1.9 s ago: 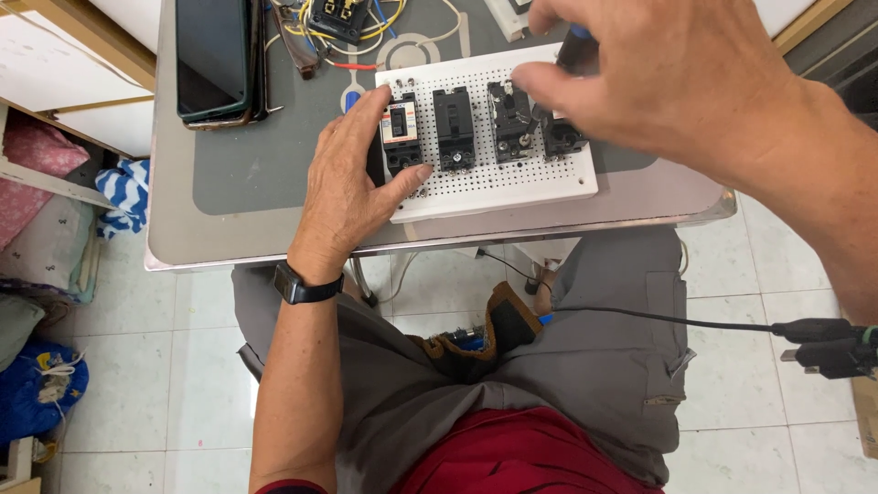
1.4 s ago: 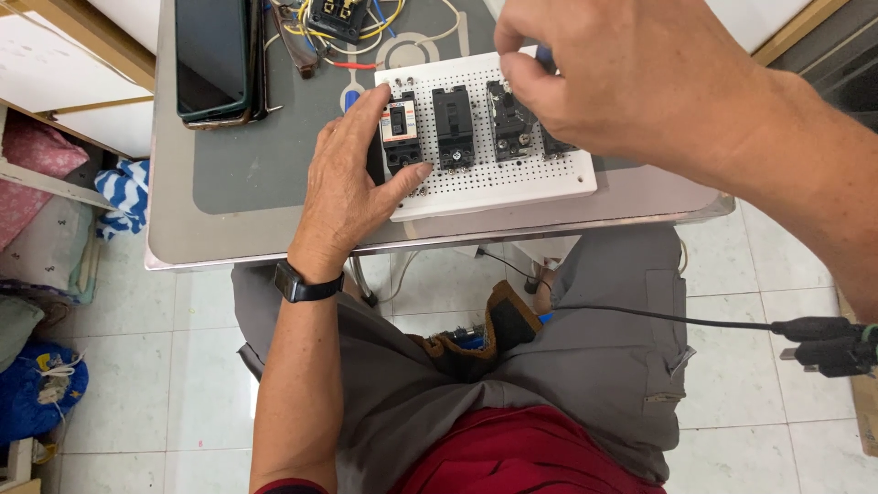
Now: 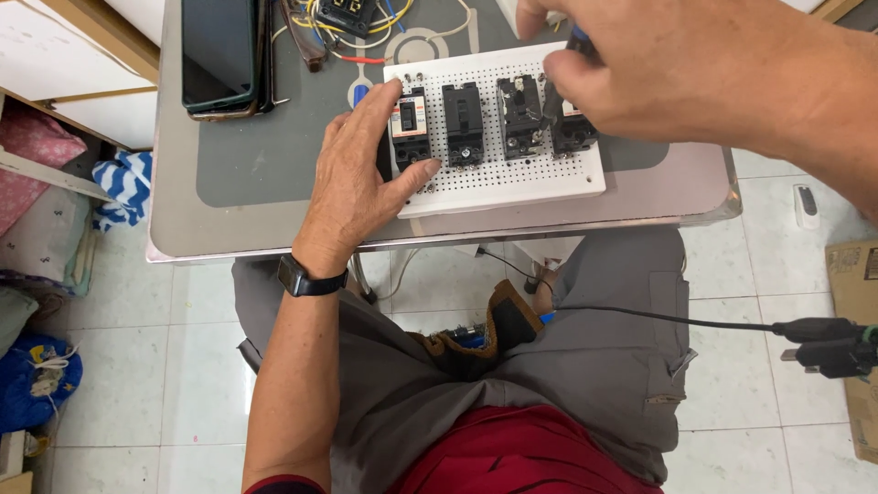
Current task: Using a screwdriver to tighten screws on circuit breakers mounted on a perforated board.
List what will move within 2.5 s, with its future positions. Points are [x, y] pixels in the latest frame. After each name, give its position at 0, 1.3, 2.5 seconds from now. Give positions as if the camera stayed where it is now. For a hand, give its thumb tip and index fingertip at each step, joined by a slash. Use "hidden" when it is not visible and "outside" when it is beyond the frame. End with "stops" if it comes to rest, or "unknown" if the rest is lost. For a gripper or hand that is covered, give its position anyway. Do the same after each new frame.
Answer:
right hand: [573, 55]/[550, 38] [545, 70]/[549, 46] [567, 58]/[561, 53]

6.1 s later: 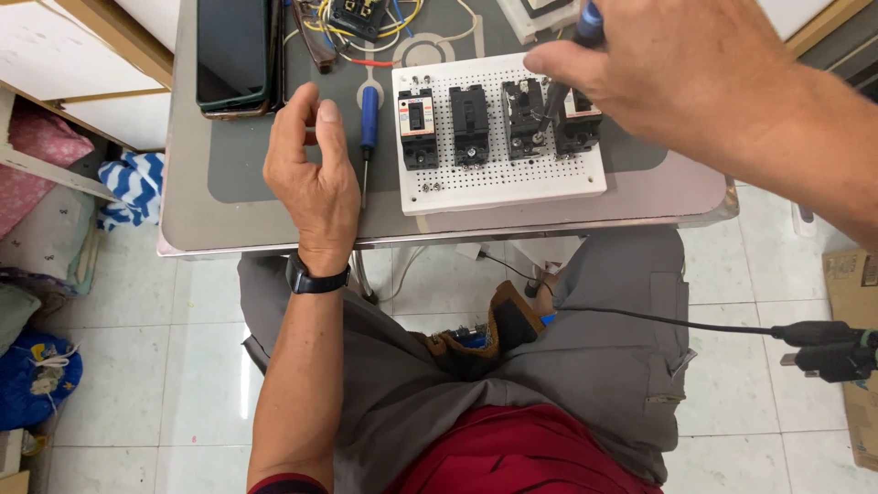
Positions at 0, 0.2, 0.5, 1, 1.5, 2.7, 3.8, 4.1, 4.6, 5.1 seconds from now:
black precision screwdriver with blue cap: hidden [558, 92] [566, 76] [558, 88] [550, 94] [538, 124] [550, 125] [546, 127] [556, 126] [563, 125]
left hand: [324, 110]/[317, 89] [325, 107]/[322, 89] [327, 109]/[323, 92] [327, 110]/[327, 95] [323, 109]/[324, 93] [419, 170]/[390, 90] [423, 174]/[394, 94] stops

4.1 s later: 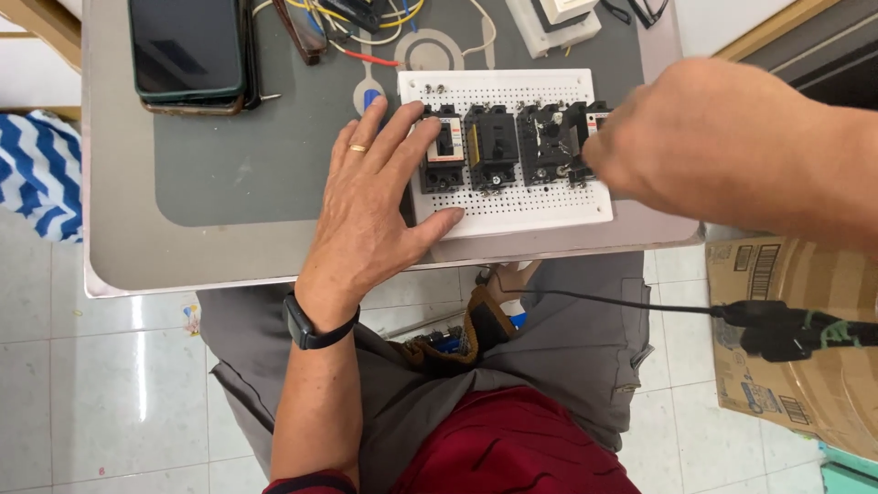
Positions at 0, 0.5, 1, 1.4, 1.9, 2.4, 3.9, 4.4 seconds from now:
black precision screwdriver with blue cap: [580, 165] [587, 162] [594, 163] [577, 165] [645, 116] [720, 62] [634, 112] [634, 112]
blue-handled screwdriver: [372, 99] [372, 99] [372, 99] [372, 99] [372, 99] [372, 99] [363, 121] [375, 126]
left hand: [459, 208]/[437, 123] [458, 209]/[438, 123] [465, 208]/[443, 125] [465, 207]/[444, 123] [466, 210]/[443, 125] [446, 238]/[427, 182] [371, 139]/[359, 152] [375, 155]/[371, 106]
right hand: [669, 148]/[670, 166] [617, 155]/[673, 152] [627, 159]/[677, 151] [649, 137]/[652, 153] [652, 146]/[655, 168] [700, 81]/[695, 68] unknown

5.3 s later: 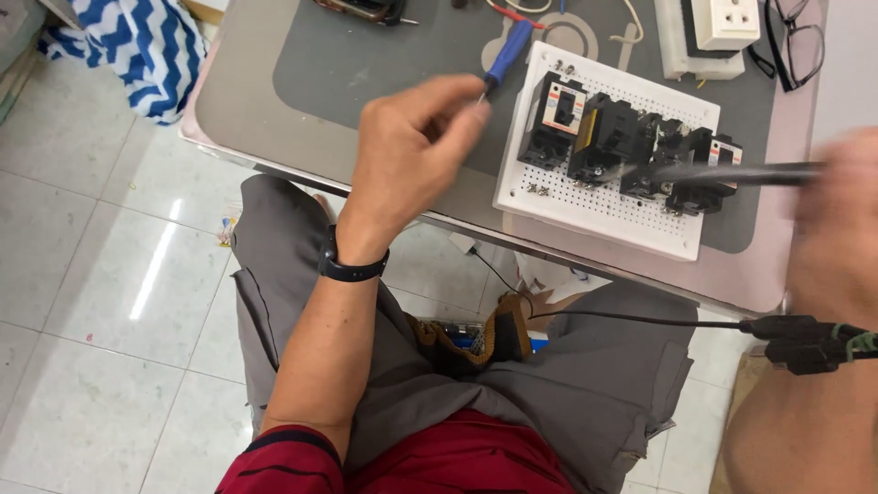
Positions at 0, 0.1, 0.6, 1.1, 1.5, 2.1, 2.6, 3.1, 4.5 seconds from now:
black precision screwdriver with blue cap: [748, 174] [673, 180] [629, 165] [593, 144] [586, 158] [606, 140] [594, 158] [589, 161] [782, 190]
left hand: [481, 109]/[488, 94] [494, 130]/[501, 110] [514, 186]/[518, 160] [537, 203]/[529, 168] [530, 205]/[530, 169] [513, 196]/[522, 175] [526, 198]/[529, 171] [531, 183]/[533, 167] [531, 169]/[523, 184]
right hand: [821, 155]/[803, 173] [743, 133]/[738, 159] [660, 118]/[669, 150] [595, 105]/[581, 75] [625, 52]/[590, 24] [594, 126]/[598, 72] [593, 147]/[580, 93] [582, 151]/[585, 131] [849, 211]/[826, 206]

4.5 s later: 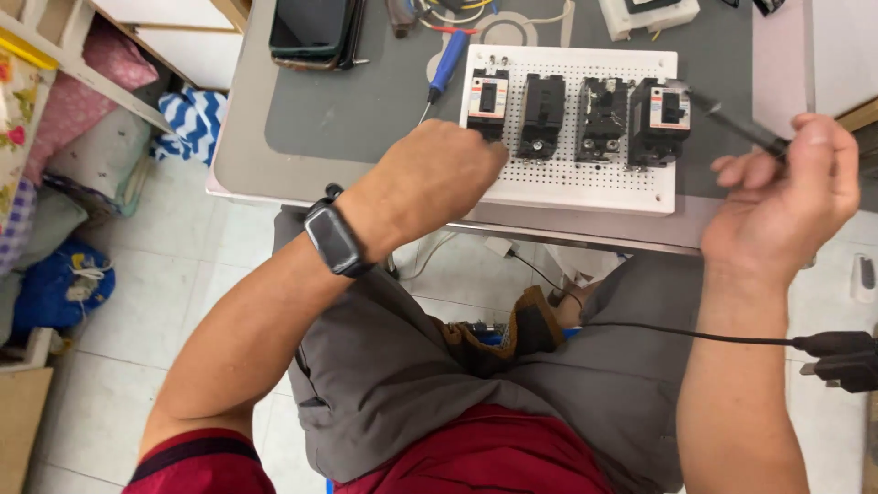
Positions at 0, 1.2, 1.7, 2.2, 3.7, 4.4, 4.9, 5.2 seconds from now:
black precision screwdriver with blue cap: [741, 125] [710, 119] [613, 153] [593, 163] [544, 138] [498, 115] [466, 101] [474, 89]
small metal terminal screw: hidden [440, 114] [486, 149] [489, 152] [473, 139] hidden hidden hidden
left hand: [471, 164]/[467, 179] [435, 122]/[444, 129] [486, 157]/[491, 133] [486, 159]/[489, 133] [467, 141]/[464, 129] [398, 133]/[387, 106] [331, 122]/[344, 114] [332, 124]/[347, 121]
right hand: [811, 128]/[794, 130] [775, 125]/[755, 130] [653, 132]/[650, 156] [629, 143]/[636, 161] [532, 126]/[550, 129] [487, 108]/[497, 112] [483, 99]/[437, 85] [473, 88]/[472, 73]

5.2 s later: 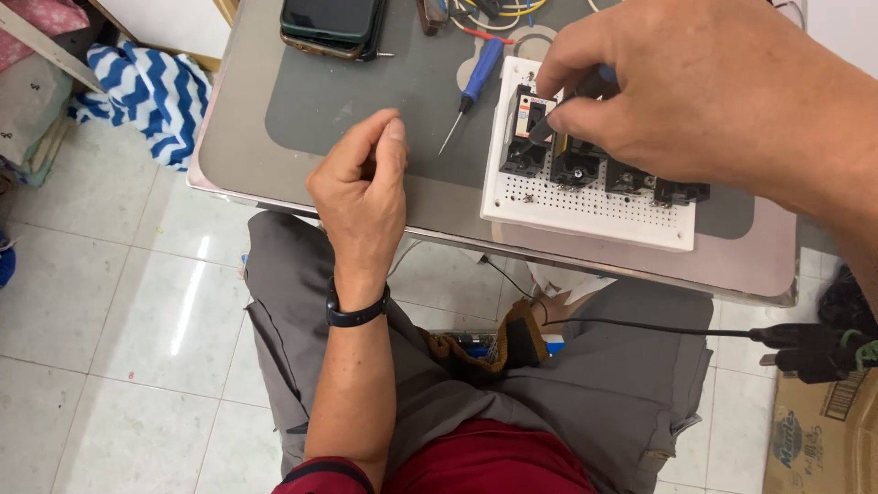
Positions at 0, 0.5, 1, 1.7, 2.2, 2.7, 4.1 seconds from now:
black precision screwdriver with blue cap: [560, 113] [559, 99] [570, 103] [546, 123] [550, 127] [546, 131] [570, 111]
left hand: [393, 128]/[407, 126] [399, 133]/[409, 126] [287, 127]/[300, 118] [279, 147]/[279, 116] [289, 131]/[300, 148] [314, 142]/[279, 110] [383, 122]/[430, 134]
right hand: [563, 112]/[557, 94] [560, 102]/[494, 60] [549, 80]/[540, 57] [553, 105]/[489, 76] [541, 113]/[507, 56] [555, 128]/[517, 78] [546, 124]/[540, 83]

